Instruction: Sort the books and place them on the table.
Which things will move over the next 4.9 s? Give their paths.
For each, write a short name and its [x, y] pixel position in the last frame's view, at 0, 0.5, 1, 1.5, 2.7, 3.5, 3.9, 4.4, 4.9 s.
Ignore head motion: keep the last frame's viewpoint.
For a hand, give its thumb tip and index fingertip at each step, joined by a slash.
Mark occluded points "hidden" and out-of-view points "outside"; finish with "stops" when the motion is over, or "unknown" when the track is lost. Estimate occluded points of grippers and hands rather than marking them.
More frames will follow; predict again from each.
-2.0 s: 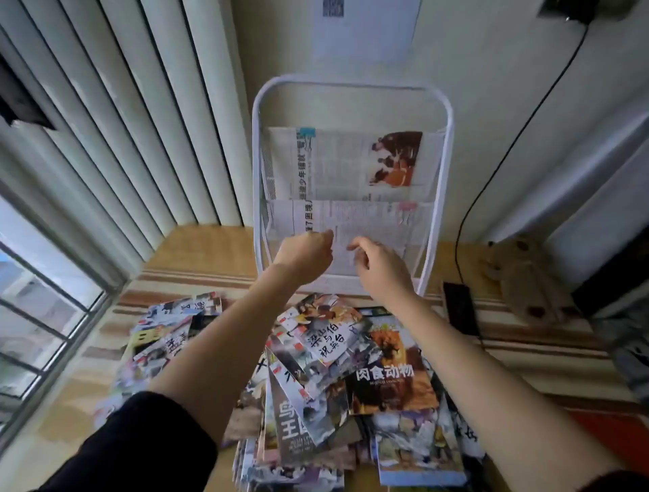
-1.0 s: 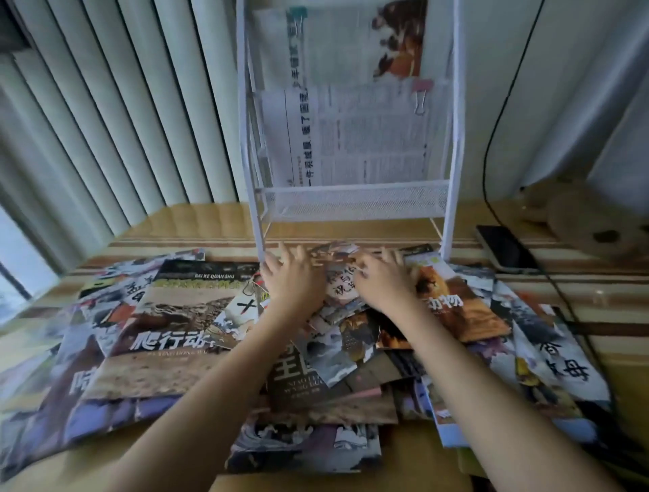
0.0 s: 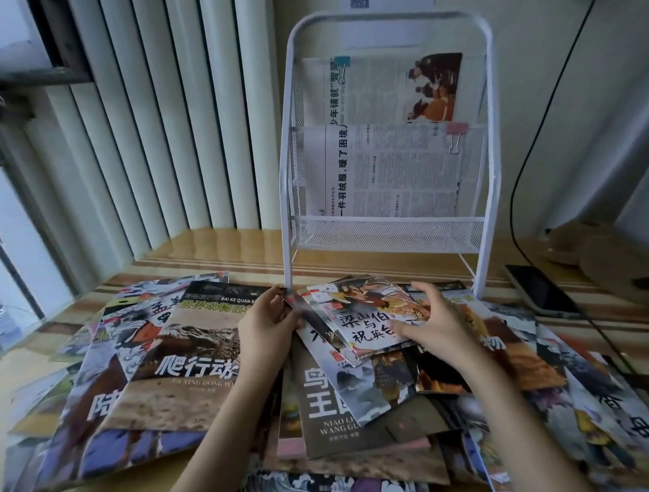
Butterfly Lovers picture book bunch: [363, 317] [368, 322] [358, 319] [353, 321] [341, 264] [438, 261] [477, 265] [467, 268] [387, 234]
bird encyclopedia with woodpecker cover: [350, 406] [350, 406] [350, 406] [350, 406] [350, 406] [363, 379] [355, 376] [353, 432] [348, 443]
left hand: [299, 309]/[277, 280] [322, 326]/[287, 306] [344, 317]/[338, 311] [340, 313]/[330, 299] [309, 283]/[288, 234] [333, 281]/[342, 278] [393, 300]/[383, 293] [404, 344]/[398, 333] [380, 321]/[371, 305]
right hand: [382, 320]/[408, 284] [380, 325]/[401, 289] [371, 327]/[387, 292] [389, 314]/[395, 299] [442, 246]/[399, 255] [439, 266]/[454, 257] [482, 269]/[491, 264] [466, 257]/[471, 235] [408, 229]/[419, 220]

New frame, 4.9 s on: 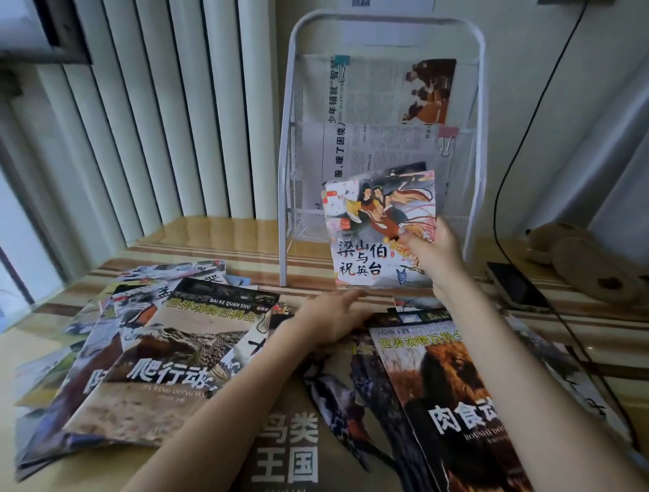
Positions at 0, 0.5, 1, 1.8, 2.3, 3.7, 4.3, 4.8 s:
Butterfly Lovers picture book bunch: [381, 231] [328, 218] [312, 233] [304, 289] stops
bird encyclopedia with woodpecker cover: [335, 421] [330, 410] [330, 410] [330, 410] [334, 390] [387, 285] [373, 256] [346, 231]
reptile encyclopedia with crocodile cover: [172, 363] [172, 363] [172, 363] [172, 363] [172, 363] [172, 363] [113, 406] [138, 397]
left hand: [369, 310]/[361, 295] [299, 254]/[278, 246] [304, 285]/[288, 263] [332, 295]/[316, 276] [336, 375]/[292, 316] [348, 253]/[346, 258] [238, 303]/[227, 283] [170, 338]/[137, 333]
right hand: [399, 226]/[409, 217] [350, 236]/[359, 229] [341, 256]/[358, 255] [413, 307]/[433, 287] [412, 345]/[462, 307] [425, 269]/[424, 256] [407, 251]/[409, 247] [375, 231]/[381, 248]

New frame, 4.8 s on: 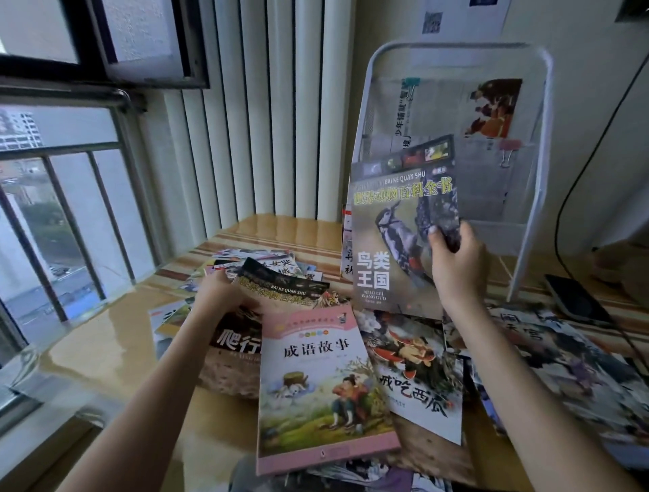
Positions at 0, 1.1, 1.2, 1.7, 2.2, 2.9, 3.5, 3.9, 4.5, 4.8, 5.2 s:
bird encyclopedia with woodpecker cover: [404, 231] [389, 271] [392, 265] hidden hidden hidden hidden hidden hidden hidden hidden
reptile encyclopedia with crocodile cover: [248, 330] [313, 248] [323, 261] [393, 248] [424, 215] [497, 236] stops
Monkey King picture book bunch: [527, 340] [527, 340] [527, 340] [527, 340] [494, 335] [515, 350] [517, 356] [550, 366] [556, 355] [563, 338] [555, 292]
left hand: [258, 302]/[233, 294] [290, 206]/[280, 204] [303, 224]/[288, 215] [370, 258]/[353, 245] [395, 238]/[381, 227] [463, 257]/[448, 253] [483, 317]/[463, 298] [492, 311]/[455, 295] [486, 326]/[473, 295] [485, 315]/[490, 289] [487, 266]/[493, 282]
right hand: [436, 225]/[440, 240] [387, 260]/[395, 259] [397, 245]/[397, 246] [416, 259]/[445, 247] [474, 310]/[475, 317] [494, 308]/[494, 313] [516, 308]/[513, 301] [555, 351]/[580, 343] [546, 343]/[588, 334] [577, 336]/[600, 316] [590, 300]/[631, 289]

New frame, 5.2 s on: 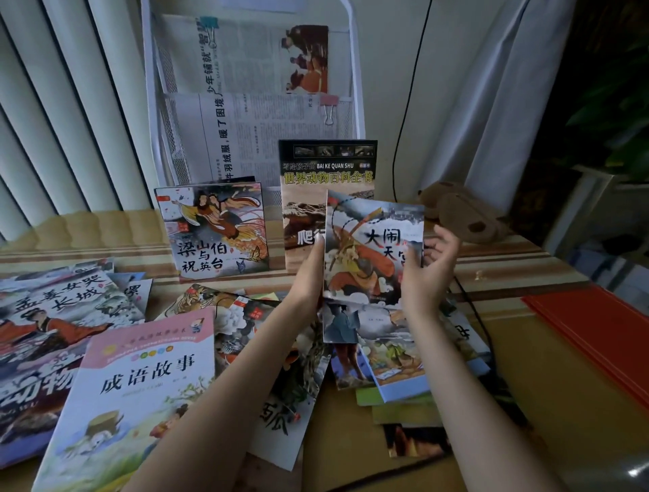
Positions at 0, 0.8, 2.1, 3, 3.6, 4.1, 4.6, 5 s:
Monkey King picture book bunch: [373, 251] [346, 243] [200, 229] [191, 232] stops
pink idiom story book: [137, 406] [137, 406] [137, 406] [185, 361] [351, 290] [386, 304] [366, 261] [374, 286]
blue idiom chain book: [401, 365] [401, 365] [401, 365] [401, 365] [401, 365] [401, 365] [308, 211] [305, 254]
Pigsy Eats Watermelon picture book: [289, 391] [289, 391] [289, 391] [289, 391] [289, 391] [289, 391] [289, 391] [265, 375]
left hand: [323, 233]/[335, 245] [334, 265]/[309, 241] [177, 262]/[166, 234] [157, 320]/[162, 319] [308, 265]/[306, 264] [363, 291]/[351, 275] [356, 278]/[324, 217] [302, 269]/[276, 260]
right hand: [410, 245]/[435, 228] [371, 254]/[382, 236] [237, 272]/[238, 265] [234, 276]/[259, 266] [391, 269]/[392, 274] [399, 278]/[413, 268] [378, 256]/[398, 234] [384, 257]/[387, 248]

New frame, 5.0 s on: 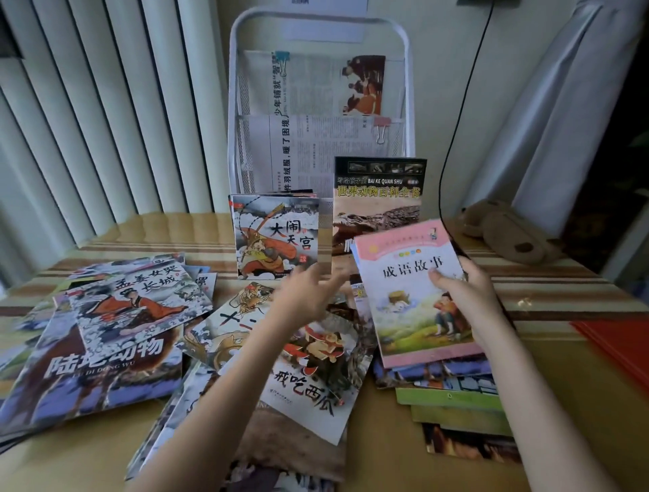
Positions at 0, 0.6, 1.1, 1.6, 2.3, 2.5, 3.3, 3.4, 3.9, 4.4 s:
pink idiom story book: [418, 294] [391, 315] [388, 317] [388, 317] [388, 317] [388, 317] [388, 317] [388, 317] [405, 321] [405, 312]
blue idiom chain book: [357, 259] [394, 378] [399, 374] hidden hidden hidden hidden hidden [407, 376] hidden
Pigsy Eats Watermelon picture book: [309, 367] [272, 345] [267, 291] [182, 292] [224, 240] [264, 232] [271, 233] [271, 232] [285, 237] [285, 237]
Meng Jiangnu picture book with red-robed woman: [140, 306] [140, 306] [140, 306] [107, 289] hidden hidden hidden hidden hidden hidden
left hand: [351, 272]/[326, 263] [266, 299]/[234, 293] [240, 239]/[231, 240] [123, 311]/[95, 298] [201, 246]/[191, 224] [235, 241]/[226, 214] [236, 263]/[220, 222] [253, 260]/[251, 217] [430, 366]/[404, 295] [414, 305]/[397, 326]
right hand: [428, 268]/[431, 260] [395, 284]/[406, 290] [297, 277]/[312, 258] [220, 269]/[238, 255] [273, 233]/[291, 212] [313, 234]/[328, 213] [335, 261]/[352, 223] [367, 266]/[389, 232] [422, 283]/[427, 274] [437, 284]/[422, 300]

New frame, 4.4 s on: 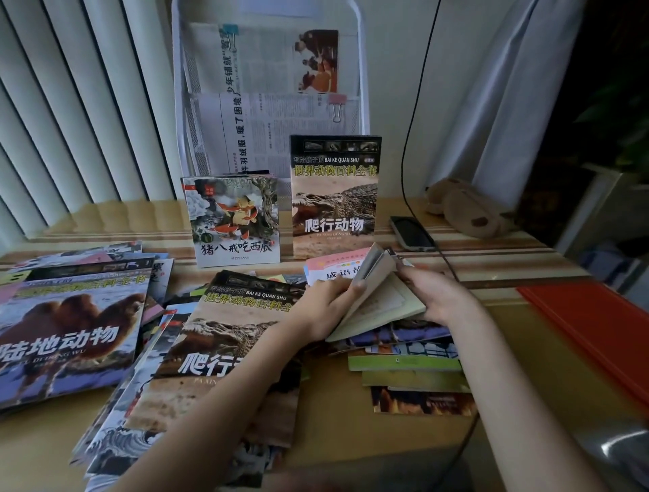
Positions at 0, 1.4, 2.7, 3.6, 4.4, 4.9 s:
pink idiom story book: [350, 284] [429, 286] [422, 281] [408, 306] [395, 326] hidden
blue idiom chain book: hidden [421, 338] [422, 352] [411, 360] stops
land animal encyclopedia with camel cover: [406, 333] [357, 291] [359, 285] [252, 273] [298, 270] [378, 285]
mixed book stack with green-edged book: [406, 363] [406, 365] [413, 373] [264, 351] [279, 356] [365, 356]
left hand: [364, 279]/[351, 300] [354, 292]/[330, 257] [375, 292]/[380, 297] [235, 273]/[238, 276] [259, 258]/[259, 265] [340, 274]/[320, 276]
right hand: [390, 259]/[377, 274] [450, 279]/[449, 278] [444, 276]/[444, 270] [418, 291]/[446, 262] [340, 281]/[345, 259] [410, 286]/[427, 265]

